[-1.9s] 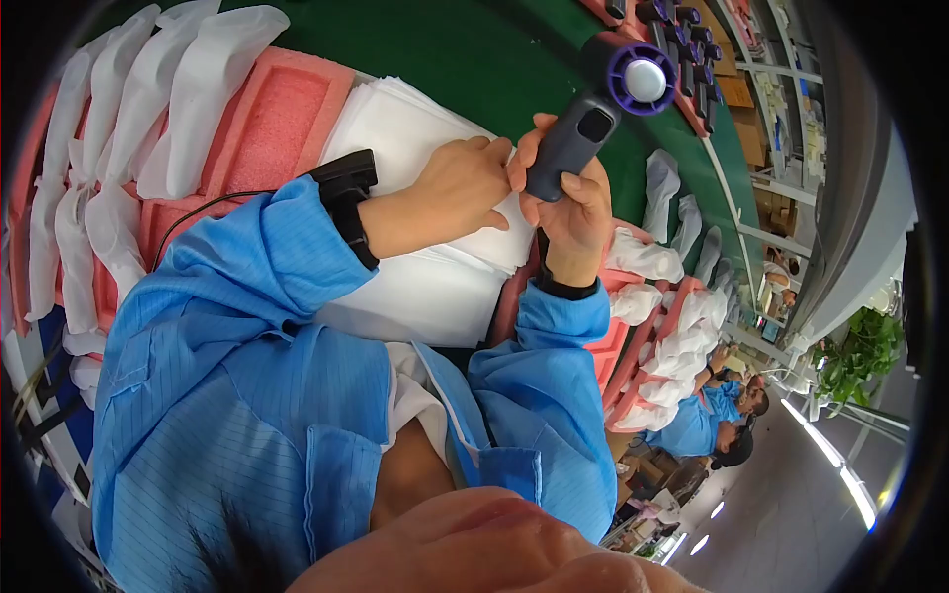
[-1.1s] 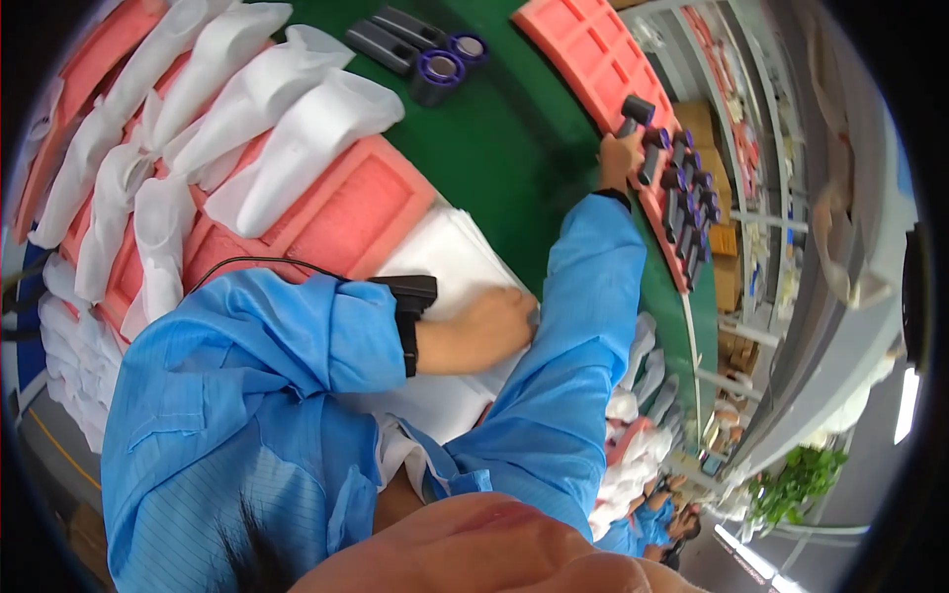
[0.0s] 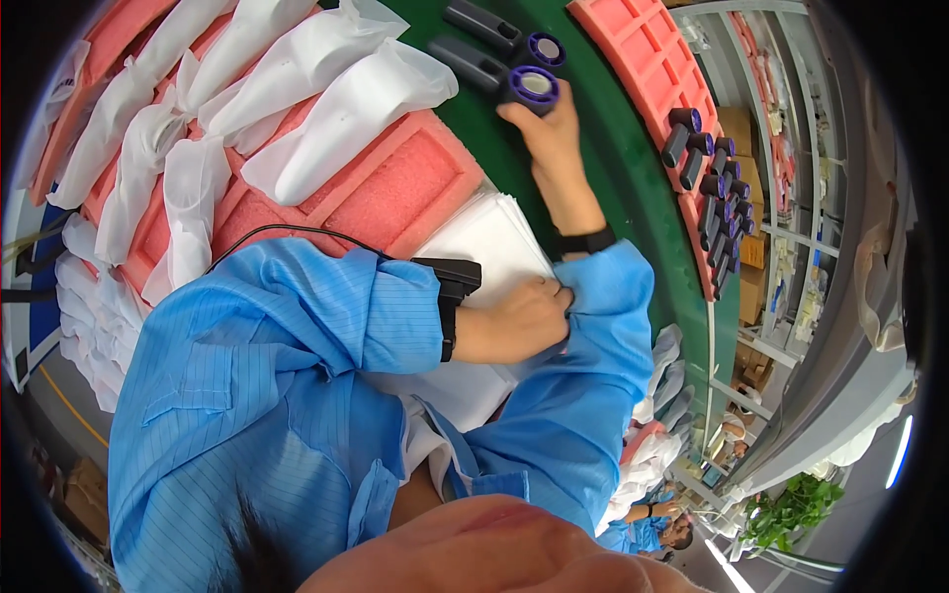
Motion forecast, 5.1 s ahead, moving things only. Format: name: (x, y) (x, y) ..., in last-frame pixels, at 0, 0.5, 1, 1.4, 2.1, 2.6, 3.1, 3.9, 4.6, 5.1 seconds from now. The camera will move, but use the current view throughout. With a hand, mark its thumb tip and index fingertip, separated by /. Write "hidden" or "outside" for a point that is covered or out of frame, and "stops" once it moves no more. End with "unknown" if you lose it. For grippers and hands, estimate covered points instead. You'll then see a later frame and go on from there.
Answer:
gray and purple handheld fan: (500, 77) (640, 309) (669, 356) (663, 369) (661, 374) (667, 406) (662, 406) (672, 376) (666, 351) (648, 366)
translucent white sleeve bag: hidden (525, 313) (561, 333) (564, 333) (598, 386) (574, 377) (547, 348) (590, 350) (633, 317) (645, 300)
left hand: (543, 335)/(545, 324) (539, 328)/(546, 318) (561, 321)/(556, 308) (557, 302)/(550, 284) (603, 318)/(605, 316) (573, 304)/(581, 304) (536, 324)/(541, 310) (577, 296)/(576, 287) (612, 248)/(609, 240) (621, 259)/(620, 250)
right hand: (498, 107)/(526, 76) (611, 315)/(661, 290) (642, 376)/(682, 334) (635, 376)/(679, 342) (646, 339)/(682, 316) (662, 384)/(696, 355) (649, 362)/(676, 332) (659, 348)/(694, 325) (624, 323)/(679, 306) (587, 316)/(639, 309)

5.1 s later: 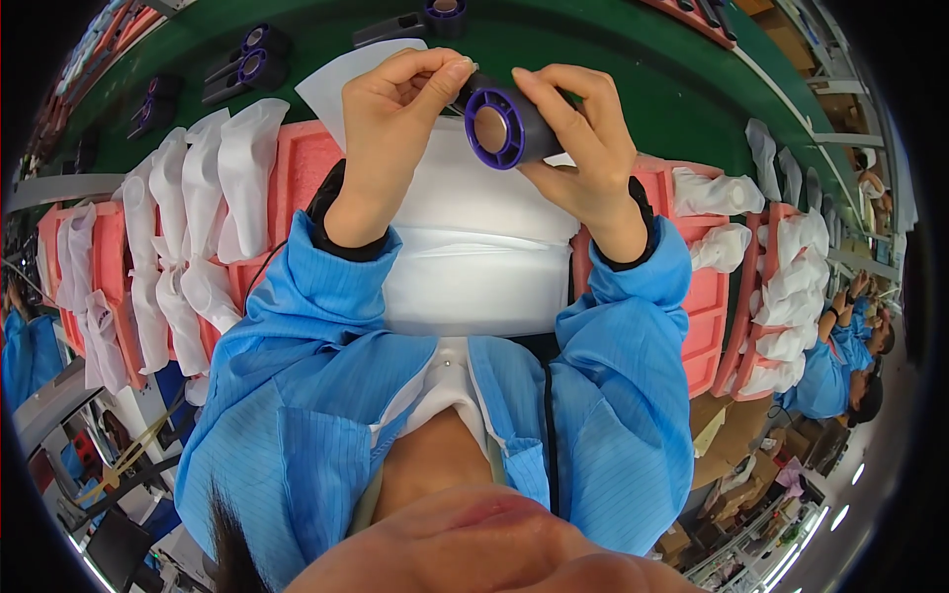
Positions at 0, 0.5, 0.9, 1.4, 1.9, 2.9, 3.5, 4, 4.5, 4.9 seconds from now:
gray and purple handheld fan: (497, 113) (492, 112) (504, 111) (422, 119) (385, 76) (605, 55) (647, 78) stops
gray and purple handheld fan: (415, 22) (415, 22) (415, 22) (415, 22) (415, 22) (415, 22) (434, 35) (588, 71) (377, 95) (396, 92)
translucent white sleeve bag: (378, 77) (359, 70) (473, 93) (424, 118) (388, 68) (605, 55) (647, 78) stops
translucent white sleeve bag: hidden hidden hidden hidden hidden hidden hidden (457, 148) (359, 84) (421, 80)
left hand: (463, 64)/(466, 59) (458, 71)/(463, 61) (523, 159)/(536, 145) (519, 140)/(544, 82) (508, 123)/(461, 47) (553, 196)/(543, 175) (561, 206)/(550, 191) (535, 140)/(524, 138) (473, 71)/(485, 79) (530, 149)/(537, 139)
right hand: (529, 137)/(521, 80) (519, 132)/(518, 78) (515, 132)/(514, 73) (495, 169)/(543, 71) (518, 131)/(529, 92) (608, 90)/(629, 61) (520, 47)/(534, 13) (676, 134)/(714, 85) (542, 149)/(541, 74) (534, 135)/(539, 61)

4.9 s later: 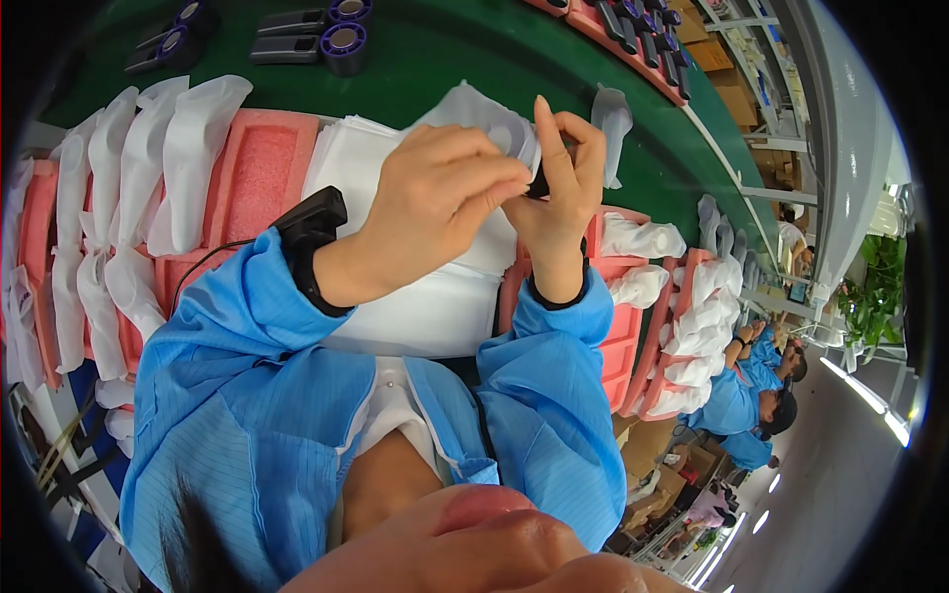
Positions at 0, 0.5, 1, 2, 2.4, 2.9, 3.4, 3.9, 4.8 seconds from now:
gray and purple handheld fan: (516, 151) (494, 146) (517, 146) (569, 83) (617, 130) stops
gray and purple handheld fan: (313, 47) (313, 47) (313, 47) (313, 47) (313, 47) (430, 71) (612, 175) (500, 151) (495, 119)
translucent white sleeve bag: (477, 119) (493, 130) (525, 133) (570, 83) (617, 130) stops
translucent white sleeve bag: hidden hidden hidden hidden hidden (466, 229) (480, 166) (484, 104) (491, 115)
left hand: (502, 186)/(512, 179) (480, 173)/(524, 123) (481, 187)/(502, 129) (506, 186)/(499, 160) (501, 230)/(499, 211) (500, 212)/(496, 204) (481, 139)/(474, 139) (470, 108)/(476, 110) (478, 167)/(511, 114)
right hand: (497, 168)/(532, 104) (474, 165)/(541, 127) (469, 178)/(489, 130) (555, 141)/(574, 128) (447, 84)/(476, 48) (507, 114)/(550, 66) (606, 205)/(657, 168) (497, 189)/(508, 125) (466, 187)/(537, 120)

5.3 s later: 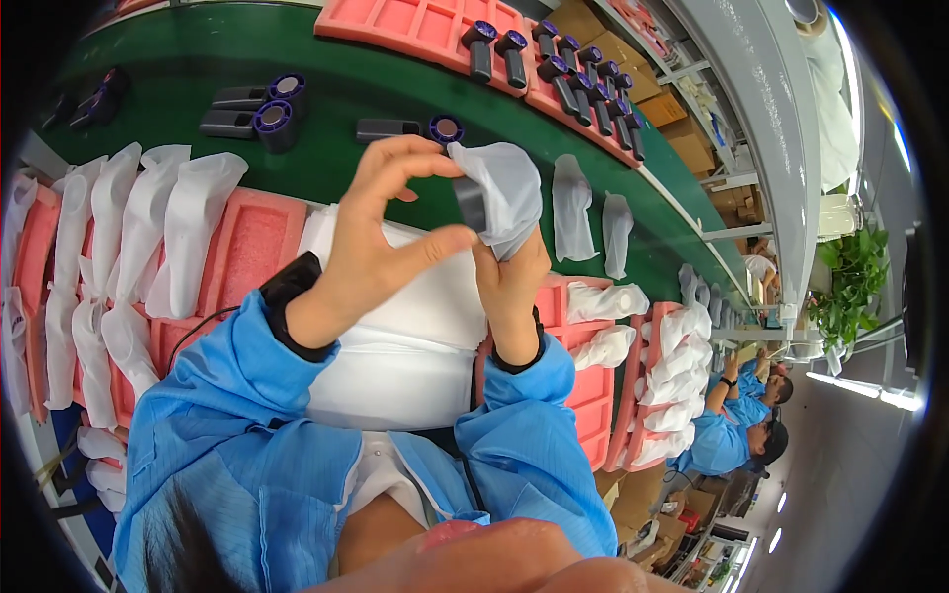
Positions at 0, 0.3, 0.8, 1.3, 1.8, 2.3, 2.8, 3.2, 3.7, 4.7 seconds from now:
gray and purple handheld fan: (495, 200) (494, 197) (531, 180) stops
gray and purple handheld fan: (414, 130) (414, 130) (414, 130) (408, 141) (590, 244) (477, 229) (466, 232) (461, 244) (465, 232) (473, 243)
translucent white sleeve bag: (503, 194) (493, 194) (531, 180) stops
translucent white sleeve bag: hidden hidden hidden hidden (455, 254) (453, 200) (455, 208) (467, 217) (468, 182) (498, 198)
left hand: (463, 239)/(451, 183) (460, 232)/(444, 215) (465, 304)/(465, 273) (463, 300)/(457, 293) (454, 236)/(446, 232) (431, 188)/(437, 181) (453, 277)/(496, 262) (453, 243)/(482, 180) (451, 230)/(442, 152) (488, 270)/(476, 201)
right hand: (469, 241)/(498, 208) (469, 235)/(493, 204) (516, 203)/(538, 197) (452, 158)/(473, 122) (608, 265)/(655, 224) (478, 246)/(516, 198) (461, 237)/(501, 172) (440, 245)/(500, 192) (438, 243)/(455, 206) (432, 257)/(444, 205)

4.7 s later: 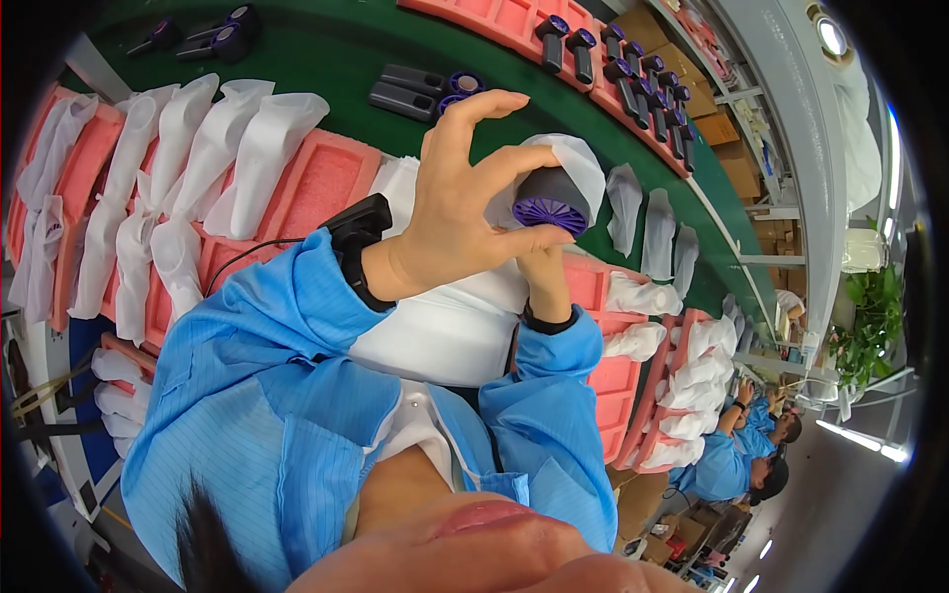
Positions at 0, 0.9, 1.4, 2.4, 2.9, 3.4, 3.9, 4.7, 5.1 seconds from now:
gray and purple handheld fan: (556, 190) (549, 152) (659, 219) stops
gray and purple handheld fan: (423, 105) (423, 105) (453, 120) (572, 189) (629, 194) (606, 217) (581, 207) (556, 219) (580, 202)
translucent white sleeve bag: (568, 170) (546, 146) (659, 219) stops
translucent white sleeve bag: hidden hidden hidden (524, 247) (538, 225) (589, 199) (565, 197) (564, 187) (577, 188)
left hand: (552, 231)/(554, 164) (502, 145)/(494, 136) (519, 283)/(519, 263) (521, 236)/(513, 232) (517, 207)/(507, 205) (521, 164)/(519, 160) (514, 178)/(517, 152) (517, 204)/(544, 193) (518, 231)/(560, 203)
right hand: (498, 218)/(515, 173) (547, 201)/(554, 188) (482, 159)/(509, 132) (551, 198)/(585, 184) (615, 198)/(629, 192) (534, 248)/(582, 185) (505, 223)/(576, 157) (495, 219)/(547, 157) (503, 201)/(559, 167)

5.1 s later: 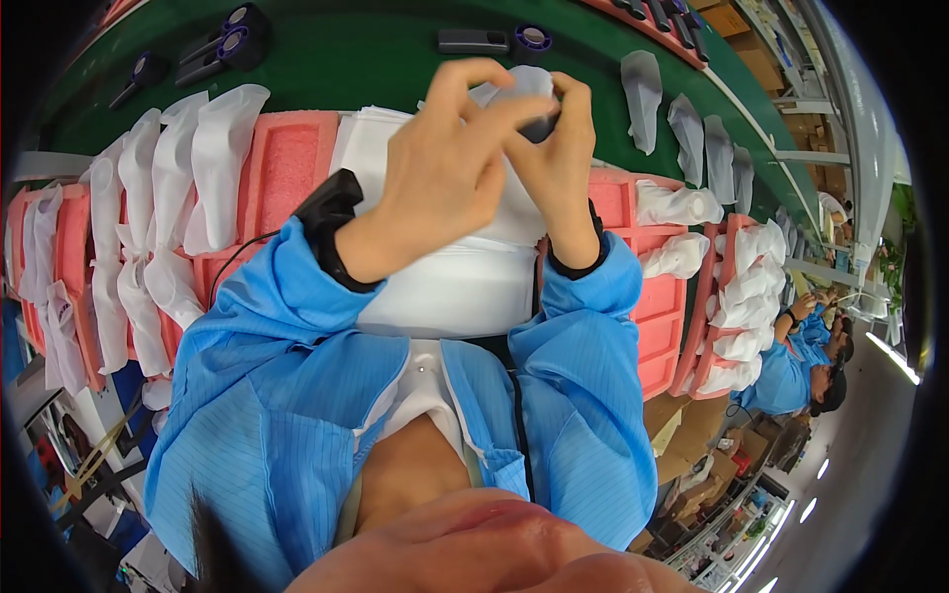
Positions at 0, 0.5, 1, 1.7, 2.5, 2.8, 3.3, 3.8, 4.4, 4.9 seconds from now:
gray and purple handheld fan: (525, 107) (464, 84) (508, 85) (517, 88) (490, 123) (618, 79) (636, 93) stops
gray and purple handheld fan: (498, 42) (498, 42) (498, 42) (498, 42) (498, 42) (498, 42) (538, 65) (303, 119) (453, 103) (474, 107)
translucent white sleeve bag: (519, 89) (467, 67) (525, 80) (504, 77) (481, 114) (618, 79) (636, 93) stops
translucent white sleeve bag: hidden hidden hidden hidden hidden hidden hidden (479, 169) (464, 46) (522, 65)
left hand: (501, 156)/(540, 113) (489, 120)/(500, 48) (490, 100)/(477, 52) (451, 68)/(457, 71) (442, 55)/(452, 79) (529, 168)/(517, 147) (522, 183)/(513, 173) (509, 119)/(502, 120) (458, 57)/(464, 60) (524, 159)/(554, 118)
right hand: (483, 125)/(537, 73) (479, 131)/(529, 80) (501, 122)/(524, 91) (495, 119)/(519, 92) (569, 154)/(562, 127) (616, 106)/(639, 95) (568, 92)/(585, 67) (644, 169)/(679, 119) (525, 136)/(545, 72) (522, 126)/(548, 53)

